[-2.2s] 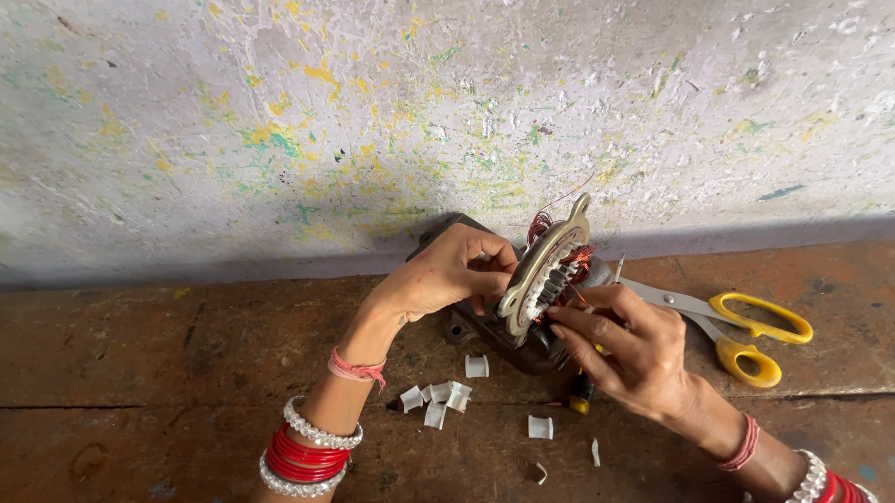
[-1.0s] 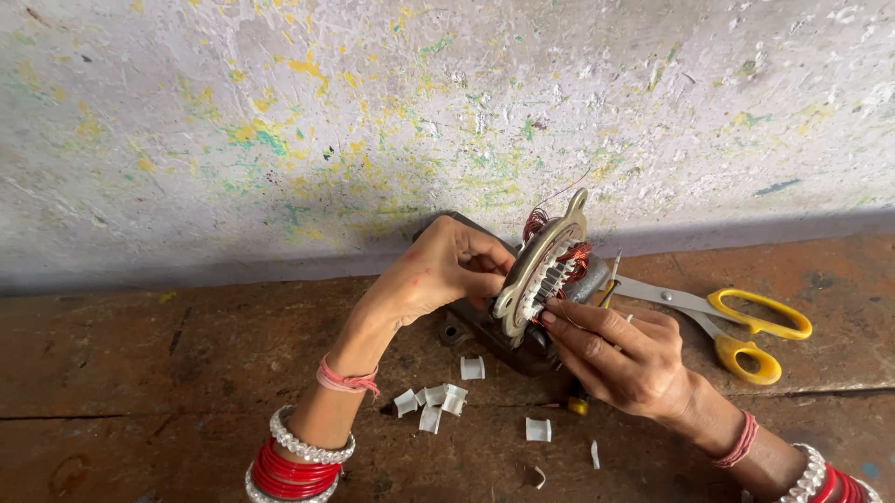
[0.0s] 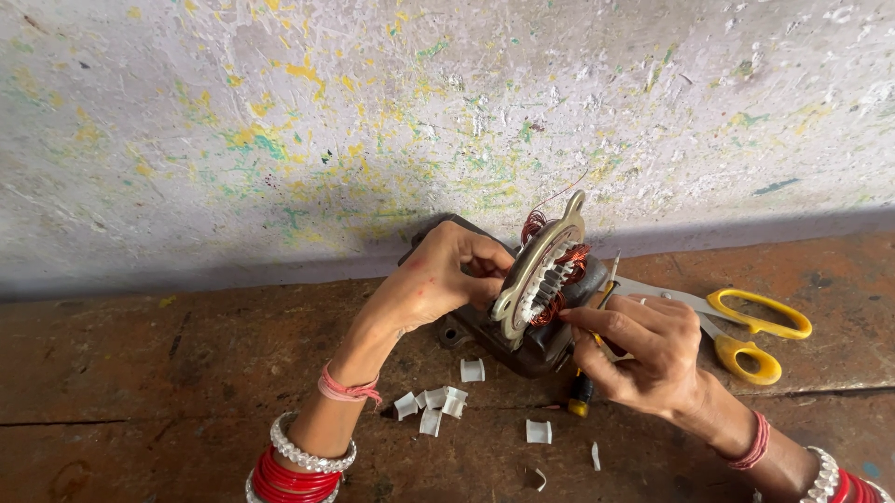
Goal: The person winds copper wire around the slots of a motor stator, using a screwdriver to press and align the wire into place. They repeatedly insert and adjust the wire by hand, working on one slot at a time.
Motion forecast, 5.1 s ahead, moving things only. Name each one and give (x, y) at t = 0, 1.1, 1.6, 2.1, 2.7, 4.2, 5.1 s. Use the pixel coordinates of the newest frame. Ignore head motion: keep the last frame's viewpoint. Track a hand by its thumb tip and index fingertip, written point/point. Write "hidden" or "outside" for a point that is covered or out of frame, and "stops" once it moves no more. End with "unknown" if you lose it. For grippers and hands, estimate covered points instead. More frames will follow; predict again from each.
thin copper wire strand: hidden hidden hidden hidden hidden (551, 398) (573, 297)
left hand: (512, 292)/(519, 287) (507, 295)/(516, 287) (506, 282)/(515, 278) (489, 298)/(506, 289) (546, 321)/(512, 315) (546, 318)/(513, 308) (551, 321)/(505, 313)
right hand: (587, 327)/(575, 318) (580, 323)/(558, 307) (576, 336)/(546, 323) (576, 328)/(551, 313) (573, 327)/(550, 313) (573, 497)/(568, 484) (585, 292)/(585, 286)

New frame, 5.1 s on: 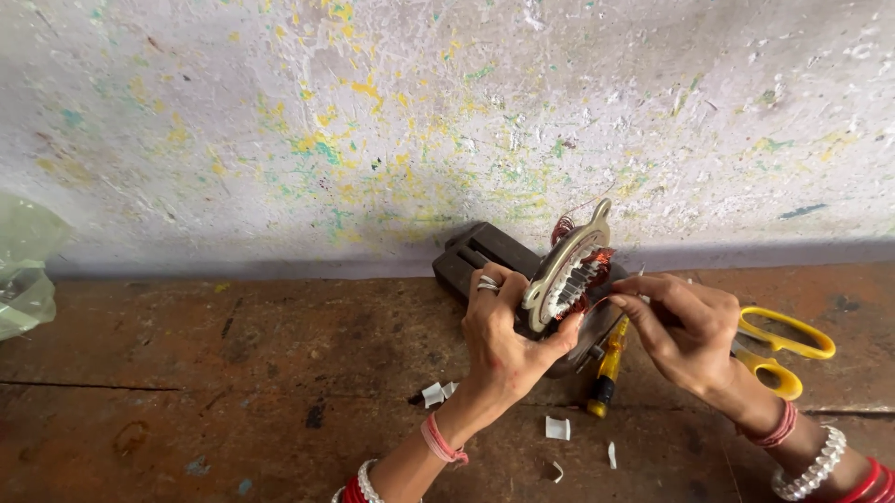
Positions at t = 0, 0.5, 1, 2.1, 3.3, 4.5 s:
thin copper wire strand: (604, 300) (583, 344) (591, 303) (575, 340) hidden (605, 322)
right hand: (616, 296)/(616, 290) (602, 339)/(606, 328) (614, 307)/(616, 304) (581, 351)/(589, 321) (572, 381)/(559, 363) (616, 321)/(618, 312)

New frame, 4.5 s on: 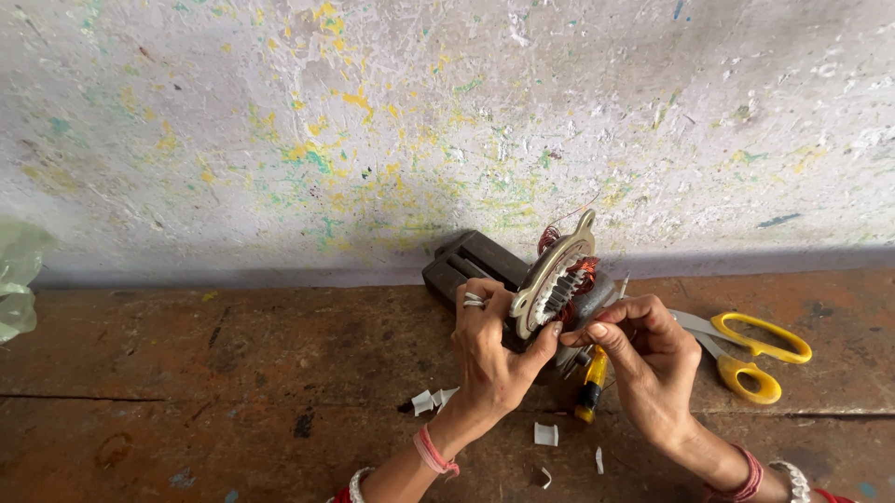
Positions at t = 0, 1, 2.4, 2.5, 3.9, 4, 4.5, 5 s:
thin copper wire strand: (587, 330) (583, 326) (599, 328) (607, 334) hidden hidden hidden hidden
right hand: (598, 328)/(601, 320) (598, 329)/(594, 325) (617, 323)/(610, 324) (622, 326)/(618, 331) (576, 353)/(571, 312) (581, 345)/(571, 309) (585, 336)/(573, 306) (583, 334)/(574, 309)

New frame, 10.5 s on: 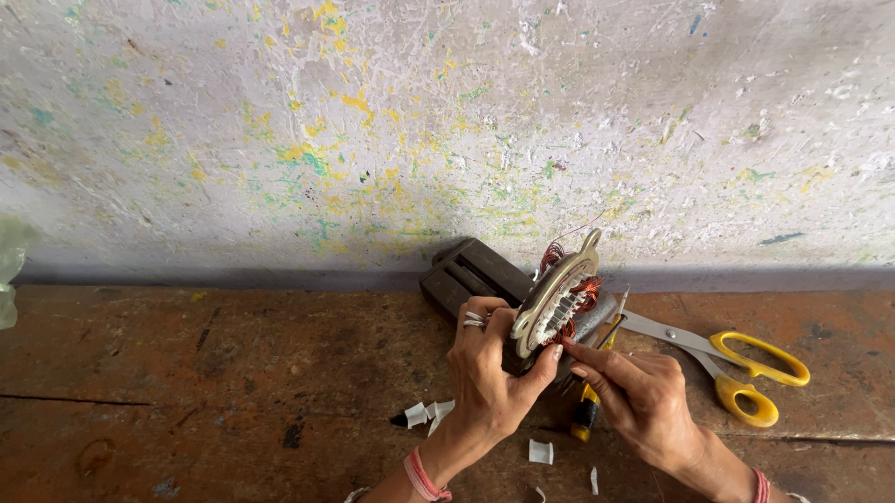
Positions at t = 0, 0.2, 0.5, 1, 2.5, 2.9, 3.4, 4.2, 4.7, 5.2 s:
thin copper wire strand: hidden hidden (564, 372) (648, 373) (600, 405) (617, 422) (641, 446) (640, 456) (648, 466) (651, 468)
left hand: (557, 347)/(532, 327) (558, 348)/(532, 330) (558, 346)/(528, 330) (555, 344)/(528, 331) (561, 349)/(531, 326) (561, 348)/(530, 324) (554, 349)/(531, 325) (555, 351)/(530, 327) (548, 364)/(501, 317) (597, 377)/(597, 352)
right hand: (578, 373)/(573, 340) (577, 373)/(574, 344) (575, 387)/(571, 361) (668, 396)/(666, 376) (565, 391)/(556, 366) (570, 398)/(560, 377) (586, 363)/(586, 358) (582, 369)/(583, 361) (578, 368)/(584, 359) (586, 369)/(579, 348)

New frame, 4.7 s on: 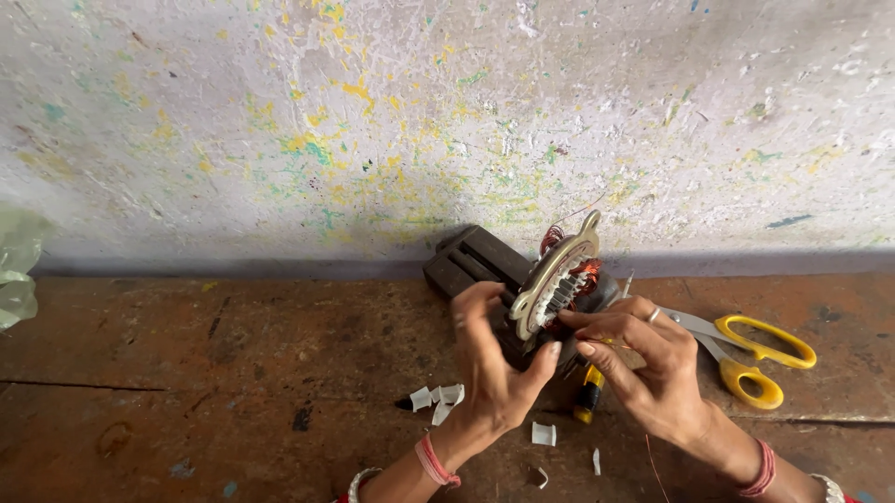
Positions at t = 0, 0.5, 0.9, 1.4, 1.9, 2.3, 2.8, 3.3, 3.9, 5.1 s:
left hand: (549, 341)/(503, 296) (597, 354)/(597, 328) (571, 319)/(573, 310) (498, 261)/(500, 261) (546, 277)/(561, 272) (551, 298)/(560, 296) (542, 297)/(540, 304) (535, 302)/(538, 311) (547, 299)/(538, 313) (553, 299)/(550, 306)
right hand: (579, 346)/(585, 337) (588, 348)/(580, 327) (582, 351)/(578, 327) (584, 335)/(573, 326) (576, 334)/(569, 328) (573, 334)/(567, 326) (571, 345)/(569, 331) stops

